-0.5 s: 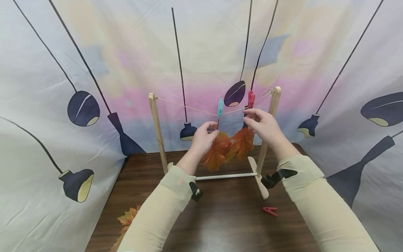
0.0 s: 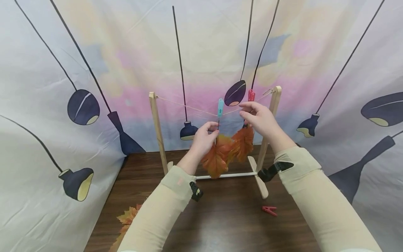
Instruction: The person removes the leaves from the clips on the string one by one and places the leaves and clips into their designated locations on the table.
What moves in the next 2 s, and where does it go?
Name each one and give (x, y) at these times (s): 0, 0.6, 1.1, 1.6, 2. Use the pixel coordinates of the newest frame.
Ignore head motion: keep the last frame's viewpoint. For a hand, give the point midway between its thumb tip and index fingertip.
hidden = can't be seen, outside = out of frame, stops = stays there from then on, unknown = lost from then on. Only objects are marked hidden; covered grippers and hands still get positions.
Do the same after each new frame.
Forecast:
right hand: (234, 108) (224, 104) (216, 103) (217, 103) (220, 105)

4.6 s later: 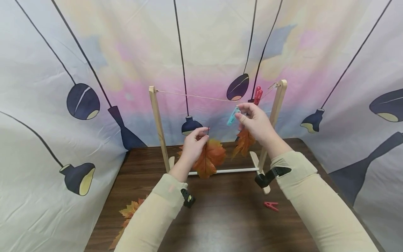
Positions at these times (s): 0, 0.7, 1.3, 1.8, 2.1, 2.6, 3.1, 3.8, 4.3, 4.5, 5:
orange maple leaf: (207, 157) (203, 161) (200, 164) (197, 165) (195, 166) (190, 172) (185, 176) (180, 179) (174, 183) (173, 184) (171, 187)
light blue clothespin: (233, 116) (236, 124) (239, 130) (244, 131) (246, 135) (248, 139) (250, 144) (251, 149) (252, 154) stops
left hand: (204, 132) (201, 136) (198, 139) (195, 139) (193, 141) (188, 145) (183, 149) (178, 152) (173, 155) (171, 156) (169, 158)
right hand: (231, 110) (233, 118) (236, 124) (241, 126) (242, 129) (245, 134) (246, 139) (249, 144) (250, 148) (250, 151) (248, 152)

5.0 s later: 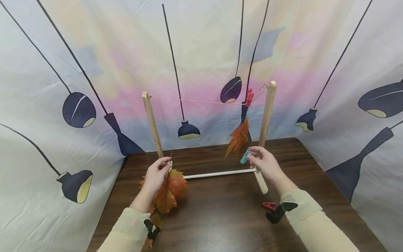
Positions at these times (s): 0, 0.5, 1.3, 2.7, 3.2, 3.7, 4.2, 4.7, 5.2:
orange maple leaf: (168, 190) (164, 192) (158, 194) (151, 199) (148, 203) (146, 207) (145, 208) (144, 210) (145, 213)
light blue clothespin: (246, 156) (246, 160) (249, 160) (249, 166) (250, 169) (252, 173) (251, 177) (250, 183) (251, 187)
left hand: (165, 161) (163, 163) (156, 165) (151, 169) (148, 174) (148, 178) (148, 179) (149, 181) (149, 185)
right hand: (243, 153) (244, 155) (249, 160) (249, 168) (250, 171) (253, 174) (252, 179) (250, 183) (251, 189)

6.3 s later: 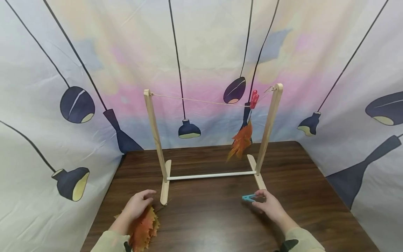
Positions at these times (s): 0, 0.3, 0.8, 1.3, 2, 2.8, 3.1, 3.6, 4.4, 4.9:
orange maple leaf: (143, 223) (143, 224) (146, 224) (148, 225) (149, 225) (149, 226) (151, 225) (151, 226) (151, 225) (153, 229)
light blue clothespin: (249, 198) (249, 200) (249, 201) (250, 202) (250, 205) (249, 207) (251, 207) (254, 207) stops
left hand: (148, 197) (149, 197) (152, 199) (153, 201) (154, 199) (155, 198) (155, 199) (154, 199) (154, 196) (156, 191)
right hand: (249, 200) (249, 201) (249, 202) (250, 203) (250, 206) (250, 209) (251, 208) (254, 209) (256, 210) (259, 200)

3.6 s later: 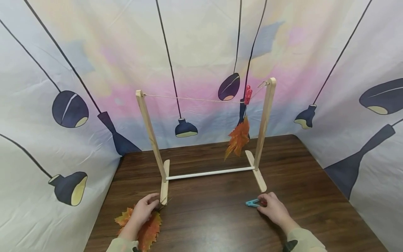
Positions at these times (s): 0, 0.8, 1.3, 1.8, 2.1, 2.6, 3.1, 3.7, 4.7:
left hand: (153, 199) (153, 197) (154, 192) (160, 176) (165, 169) (168, 164) (171, 156) (176, 148) (187, 138)
right hand: (254, 205) (255, 206) (258, 196) (261, 178) (261, 172) (262, 167) (263, 159) (267, 148) (271, 134)

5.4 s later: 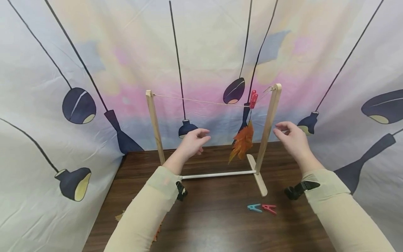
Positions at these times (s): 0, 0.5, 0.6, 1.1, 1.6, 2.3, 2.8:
left hand: (205, 134) (215, 125) (219, 124) (231, 122) (235, 119) (244, 115) (249, 114)
right hand: (271, 127) (268, 122) (267, 121) (265, 114) (260, 105) (253, 94) (252, 94)

